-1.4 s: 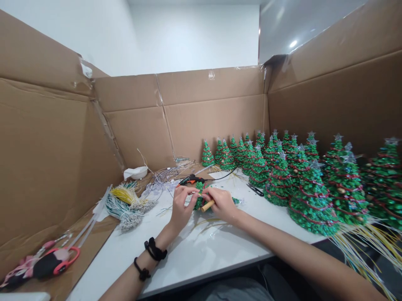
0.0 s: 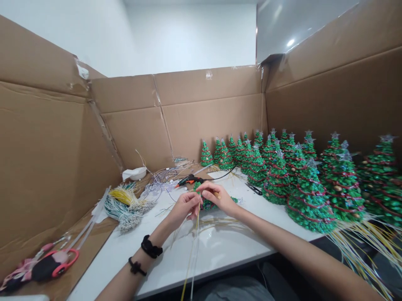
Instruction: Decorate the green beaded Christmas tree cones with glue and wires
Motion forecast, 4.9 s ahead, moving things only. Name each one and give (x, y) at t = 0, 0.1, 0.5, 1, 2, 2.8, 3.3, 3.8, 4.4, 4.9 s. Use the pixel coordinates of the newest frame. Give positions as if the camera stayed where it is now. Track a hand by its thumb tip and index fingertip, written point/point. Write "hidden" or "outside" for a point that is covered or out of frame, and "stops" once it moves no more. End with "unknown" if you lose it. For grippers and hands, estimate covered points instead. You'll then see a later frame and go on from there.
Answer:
wooden-handled hook tool: (215, 194) (217, 194) (217, 194) (218, 194) (220, 193) (237, 180) (223, 202) (214, 203) (215, 202) (210, 209)
yellow and white wire pair: (195, 244) (199, 245) (196, 241) (196, 232) (202, 200) (208, 186) (203, 186) (201, 192) (201, 191) (197, 199)
left hand: (202, 197)/(201, 206) (203, 198)/(203, 207) (205, 198)/(204, 205) (206, 200)/(202, 207) (202, 197)/(206, 200) (199, 198)/(201, 201) (193, 194)/(195, 197) (194, 193)/(195, 197) (194, 192)/(195, 197) (199, 196)/(197, 204)
right hand: (203, 192)/(199, 193) (202, 196)/(200, 199) (202, 194)/(205, 199) (204, 190)/(207, 194) (207, 185)/(209, 187) (224, 172)/(220, 168) (218, 185)/(214, 170) (212, 189)/(203, 178) (212, 187)/(205, 180) (203, 194)/(204, 200)

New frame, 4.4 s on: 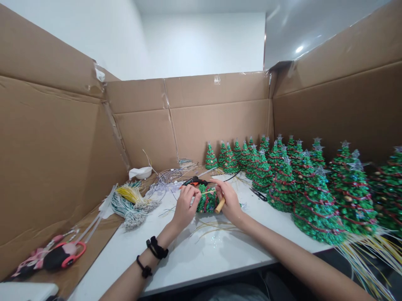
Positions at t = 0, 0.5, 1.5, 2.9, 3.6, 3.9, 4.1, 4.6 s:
wooden-handled hook tool: (220, 205) (215, 211) (226, 189) (221, 191) (219, 197) (218, 202) (218, 205) (216, 209)
yellow and white wire pair: (206, 192) (202, 200) hidden hidden hidden hidden hidden hidden
left hand: (199, 194)/(200, 199) (204, 197)/(202, 205) (200, 201)/(197, 210) (191, 205)/(199, 199) (198, 194)/(200, 198) (205, 199)/(208, 199) (208, 201)/(209, 199) (208, 201)/(208, 200)
right hand: (217, 189)/(211, 182) (208, 196)/(209, 202) (222, 178)/(220, 181) (219, 183)/(219, 185) (215, 188)/(214, 191) (213, 192)/(213, 195) (212, 193)/(214, 196) (210, 195)/(210, 199)

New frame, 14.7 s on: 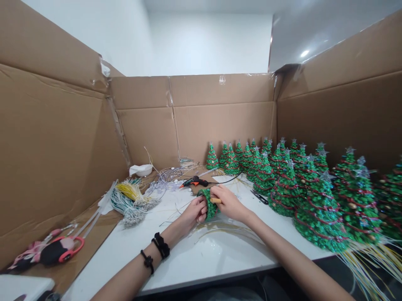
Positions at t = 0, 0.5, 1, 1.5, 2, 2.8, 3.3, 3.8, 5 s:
wooden-handled hook tool: (215, 201) (242, 187) (241, 191) (231, 195) (222, 182) (227, 192) (223, 187) (227, 193) (230, 194)
yellow and white wire pair: hidden (224, 192) (220, 198) (212, 197) (206, 190) (208, 193) (208, 185) (208, 193) (211, 192)
left hand: (211, 201)/(207, 205) (211, 198)/(205, 208) (210, 197)/(205, 206) (209, 197)/(205, 206) (213, 202)/(212, 199) (213, 207)/(204, 186) (215, 210)/(211, 190) stops
right hand: (219, 201)/(215, 203) (226, 178)/(228, 191) (222, 182)/(224, 201) (213, 191)/(213, 185) (210, 176)/(205, 187) (215, 193)/(213, 196) (216, 195)/(212, 186) (212, 192)/(206, 193) (219, 195)/(211, 197)

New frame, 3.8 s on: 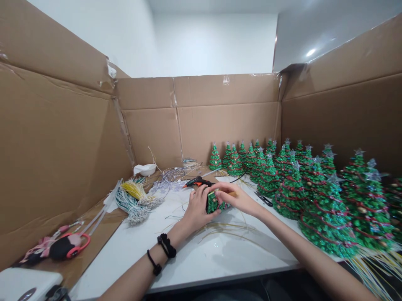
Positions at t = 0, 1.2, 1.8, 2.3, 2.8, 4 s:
right hand: (216, 192)/(210, 193) (223, 195)/(215, 197) (219, 193)/(213, 195) (214, 192)/(208, 198) (215, 187)/(216, 190) (223, 191)/(227, 190)

